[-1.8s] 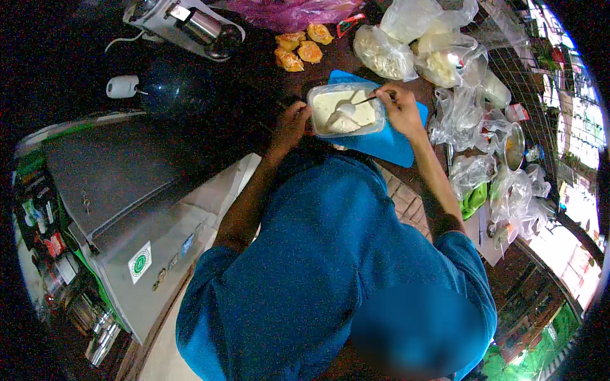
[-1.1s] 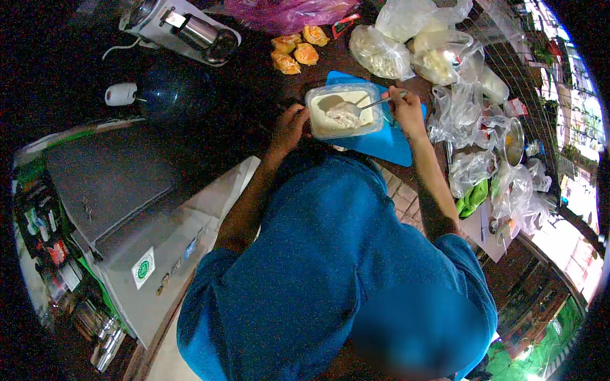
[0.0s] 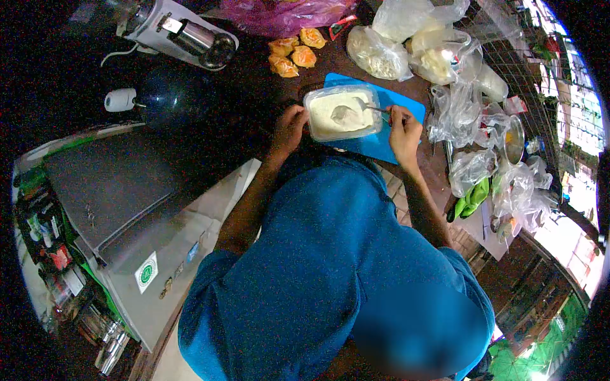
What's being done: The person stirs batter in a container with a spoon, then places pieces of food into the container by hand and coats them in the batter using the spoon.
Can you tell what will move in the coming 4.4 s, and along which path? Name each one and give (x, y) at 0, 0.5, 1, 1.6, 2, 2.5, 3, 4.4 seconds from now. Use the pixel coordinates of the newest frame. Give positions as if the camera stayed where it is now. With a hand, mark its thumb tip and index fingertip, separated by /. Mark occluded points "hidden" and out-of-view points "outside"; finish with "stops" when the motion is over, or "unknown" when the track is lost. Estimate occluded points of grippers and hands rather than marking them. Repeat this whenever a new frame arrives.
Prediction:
metal spoon: (374, 109) (374, 116) (374, 113) (374, 113) (368, 103) (375, 125) (367, 122) (361, 120)
batter-coated food piece: (347, 116) (349, 114) (349, 108) (348, 110) (345, 116) (347, 119) (347, 112) (344, 104)
right hand: (395, 108)/(390, 111) (398, 122)/(394, 120) (392, 115)/(389, 111) (394, 116)/(389, 111) (390, 101)/(386, 102) (396, 136)/(394, 137) (380, 142)/(379, 135) (379, 131)/(375, 128)

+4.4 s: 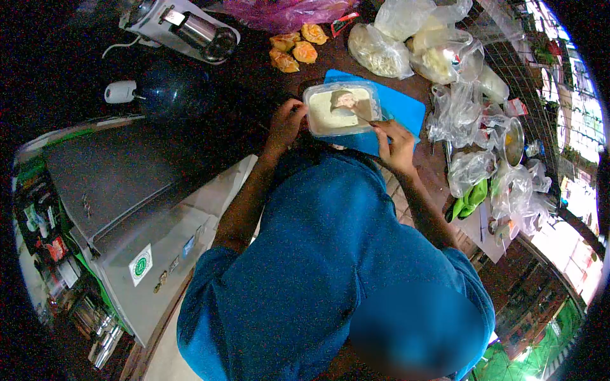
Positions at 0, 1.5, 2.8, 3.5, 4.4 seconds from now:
metal spoon: (360, 116) (340, 120) (348, 123) (373, 104) (370, 103)
right hand: (379, 128)/(375, 125) (353, 139)/(350, 130) (375, 120)/(365, 122) (400, 109)/(391, 109) (393, 112)/(390, 108)

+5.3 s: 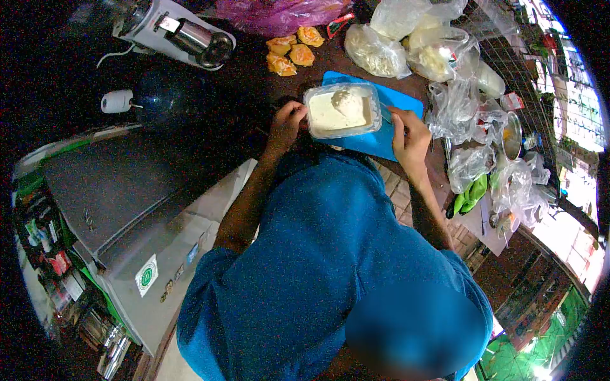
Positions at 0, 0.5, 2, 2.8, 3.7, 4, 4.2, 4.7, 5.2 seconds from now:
metal spoon: (375, 102) (354, 116) (380, 108) (381, 109) (383, 111) (381, 123) (376, 120) (380, 119) (363, 115)
orange stuffed tofu piece: (280, 65) (279, 65) (280, 68) (287, 75) (330, 115) stops
left hand: (304, 109)/(305, 111) (287, 73)/(265, 60) (303, 111)/(297, 110) (282, 80)/(272, 68) (322, 115)/(321, 98) (307, 106)/(301, 100) stops
right hand: (394, 117)/(391, 111) (373, 129)/(369, 124) (407, 121)/(403, 115) (409, 122)/(405, 118) (408, 121)/(404, 118) (397, 127)/(394, 125) (394, 118)/(390, 120) (407, 116)/(399, 118) (385, 118)/(380, 117)

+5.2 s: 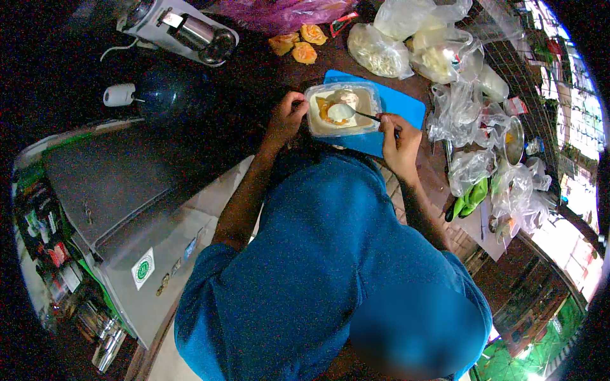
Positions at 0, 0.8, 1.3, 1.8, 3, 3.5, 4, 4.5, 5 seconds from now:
metal spoon: (363, 114) (375, 119) (372, 116) (378, 112) (361, 110) (379, 118) (370, 117) (380, 117) (368, 112)
right hand: (386, 118)/(381, 117) (397, 116)/(393, 119) (398, 114)/(393, 117) (402, 121)/(400, 120) (381, 117)/(378, 117) (402, 115)/(399, 118) (392, 116)/(389, 117) (403, 113)/(399, 116) (397, 108)/(391, 111)

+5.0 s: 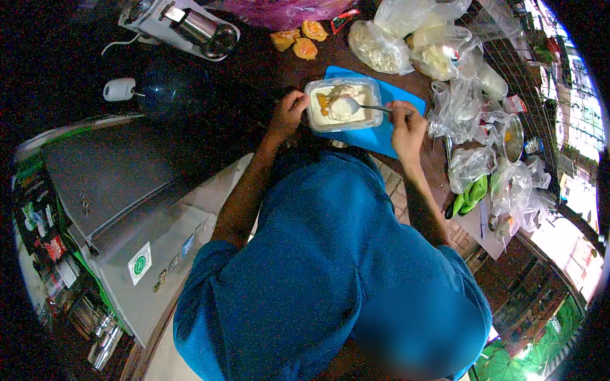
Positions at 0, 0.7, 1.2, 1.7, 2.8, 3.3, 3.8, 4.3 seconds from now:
clear plastic batter container: (343, 105) (343, 105) (343, 104) (342, 104) (336, 105) (334, 105) (330, 95) (320, 101)
metal spoon: (368, 107) (383, 111) (378, 110) (351, 97) (377, 107) (342, 93) (387, 96) (380, 104)
batter-coated food piece: (347, 93) (347, 93) (347, 93) (347, 93) (341, 95) (342, 92) (334, 81) (321, 86)
orange stuffed tofu piece: (331, 106) (331, 106) (331, 106) (331, 106) (324, 109) (327, 114) (315, 103) (305, 110)
left hand: (307, 98)/(306, 99) (308, 99)/(307, 101) (306, 98)/(306, 100) (310, 107)/(307, 108) (304, 113)/(310, 98) (296, 118)/(313, 105) (286, 113)/(306, 89) (271, 121)/(291, 98)
right hand: (397, 103)/(392, 107) (403, 111)/(401, 112) (410, 103)/(402, 106) (366, 101)/(363, 100) (406, 98)/(398, 104) (367, 98)/(365, 98) (425, 104)/(423, 104) (428, 100)/(414, 105)

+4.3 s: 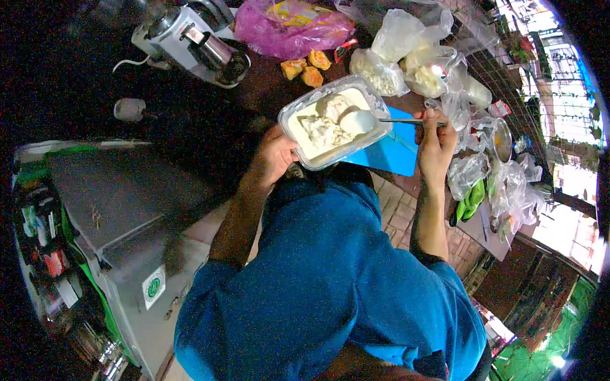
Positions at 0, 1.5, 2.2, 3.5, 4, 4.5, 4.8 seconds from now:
clear plastic batter container: (335, 122) (307, 324) (327, 365) (324, 329) (307, 274) (296, 226) (309, 178)
metal spoon: (389, 121) (311, 309) (311, 354) (352, 353) (336, 257) (346, 188) (373, 145)
batter-coated food piece: (337, 108) (301, 327) (320, 368) (319, 336) (301, 278) (286, 220) (300, 170)
orange stuffed tofu piece: (321, 131) (310, 328) (335, 363) (330, 334) (306, 286) (287, 236) (306, 193)
left hand: (293, 141)/(308, 120) (317, 347)/(300, 330) (349, 376)/(331, 369) (328, 357)/(313, 338) (297, 314)/(284, 287) (267, 265)/(264, 233) (277, 227)/(274, 197)
right hand: (429, 113)/(417, 118) (325, 305)/(317, 304) (347, 355)/(301, 348) (362, 353)/(356, 349) (341, 247)/(339, 243) (358, 157)/(353, 170) (392, 122)/(380, 125)

